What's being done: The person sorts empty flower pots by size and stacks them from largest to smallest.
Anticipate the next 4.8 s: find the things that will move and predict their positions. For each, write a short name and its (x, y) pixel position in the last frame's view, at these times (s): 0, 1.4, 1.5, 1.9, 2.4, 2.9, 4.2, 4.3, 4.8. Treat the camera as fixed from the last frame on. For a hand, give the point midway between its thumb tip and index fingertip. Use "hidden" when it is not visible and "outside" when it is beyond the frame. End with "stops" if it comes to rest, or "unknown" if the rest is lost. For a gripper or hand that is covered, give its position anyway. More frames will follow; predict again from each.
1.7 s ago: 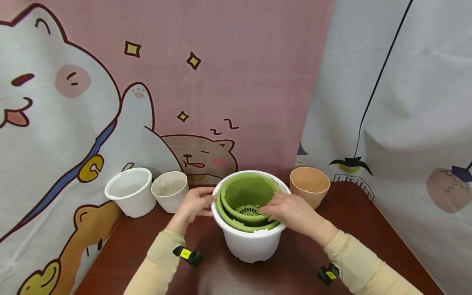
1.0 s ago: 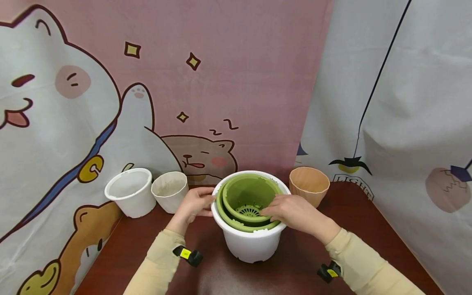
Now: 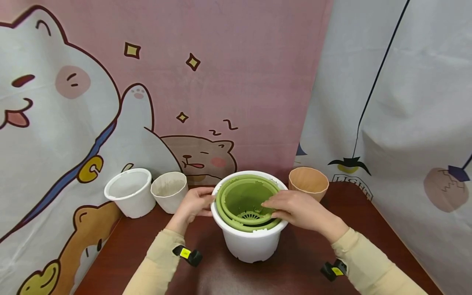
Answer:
left hand: (222, 194) (222, 194) (222, 194) (222, 194) (222, 195) (222, 194) (219, 197) (218, 198) (210, 203)
right hand: (273, 213) (292, 190) (292, 192) (294, 193) (293, 193) stops

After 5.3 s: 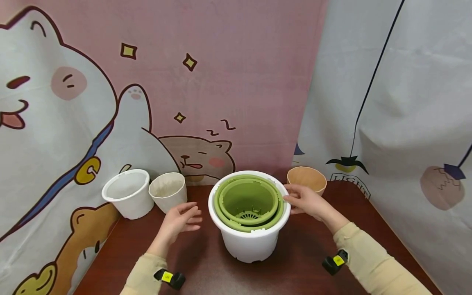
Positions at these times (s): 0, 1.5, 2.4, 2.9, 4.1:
left hand: (202, 207) (168, 210) (147, 201) (141, 199) (141, 200)

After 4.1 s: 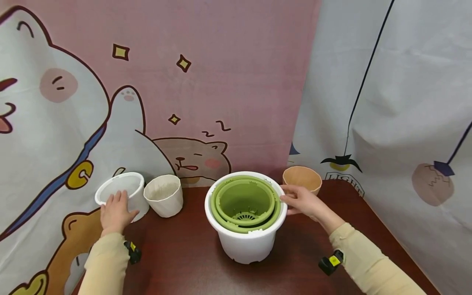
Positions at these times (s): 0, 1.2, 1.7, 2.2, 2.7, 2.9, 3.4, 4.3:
medium white flower pot: (123, 194) (122, 200) (122, 205) (121, 209) (118, 212) (116, 210) (110, 205) (111, 185)
left hand: (135, 204) (134, 209) (132, 211) (130, 215) (125, 215) (123, 213) (118, 208) (116, 193)

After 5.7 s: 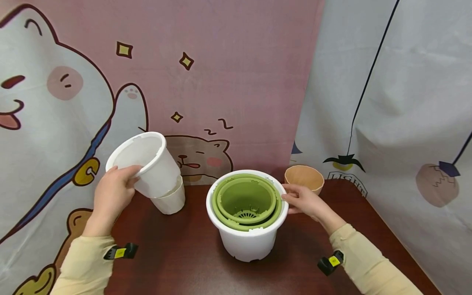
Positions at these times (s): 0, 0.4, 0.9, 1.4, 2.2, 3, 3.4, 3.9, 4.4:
medium white flower pot: (145, 165) (154, 162) (165, 158) (174, 155) (192, 152) (210, 154) (217, 157) (226, 160) (234, 166)
left hand: (144, 175) (152, 171) (162, 169) (171, 165) (189, 162) (204, 165) (210, 166) (218, 171) (225, 176)

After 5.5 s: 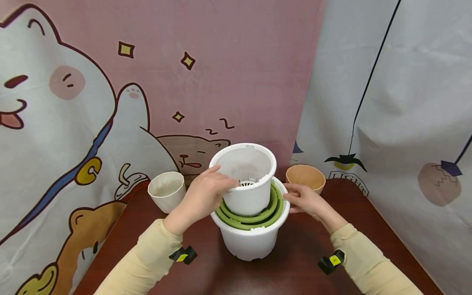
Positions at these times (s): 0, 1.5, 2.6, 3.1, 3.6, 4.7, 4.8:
medium white flower pot: (244, 178) (247, 188) (249, 194) stops
left hand: (236, 187) (240, 205) (243, 214) (244, 215) (239, 208) (207, 192) (205, 192)

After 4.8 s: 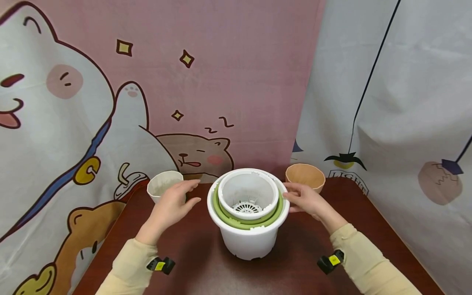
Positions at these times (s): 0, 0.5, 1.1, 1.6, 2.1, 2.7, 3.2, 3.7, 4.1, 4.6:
left hand: (205, 191) (195, 190) (187, 186) (182, 185) (181, 184) (181, 188) (180, 191) (179, 194) stops

